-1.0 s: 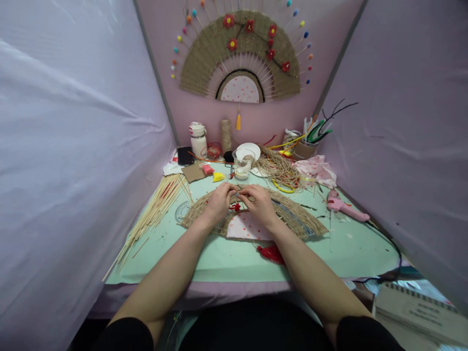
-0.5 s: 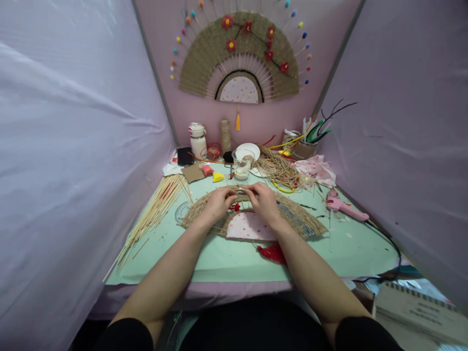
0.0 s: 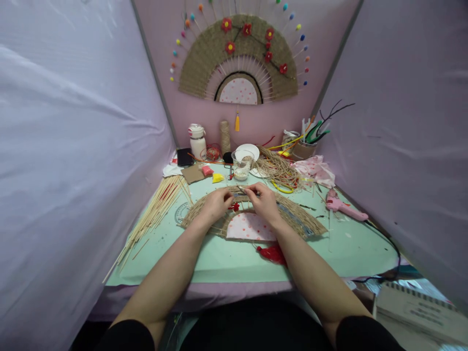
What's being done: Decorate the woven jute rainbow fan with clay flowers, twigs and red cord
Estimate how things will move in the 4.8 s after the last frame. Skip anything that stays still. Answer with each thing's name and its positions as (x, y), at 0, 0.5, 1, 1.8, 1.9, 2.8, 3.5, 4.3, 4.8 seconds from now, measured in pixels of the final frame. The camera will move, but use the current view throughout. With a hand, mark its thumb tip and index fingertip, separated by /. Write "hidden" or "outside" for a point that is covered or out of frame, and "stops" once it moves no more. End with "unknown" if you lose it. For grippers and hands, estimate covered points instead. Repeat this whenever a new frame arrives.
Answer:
red knotted cord: (235, 207) (238, 200) (235, 196) (238, 188) (238, 188) (232, 189) (237, 192) stops
left hand: (232, 200)/(234, 203) (235, 200)/(237, 200) (240, 194)/(237, 191) (239, 189)/(239, 185) (238, 187)/(238, 186) (236, 186)/(231, 185) (243, 194)/(237, 190) (243, 194)/(238, 190) (239, 189)/(235, 189)

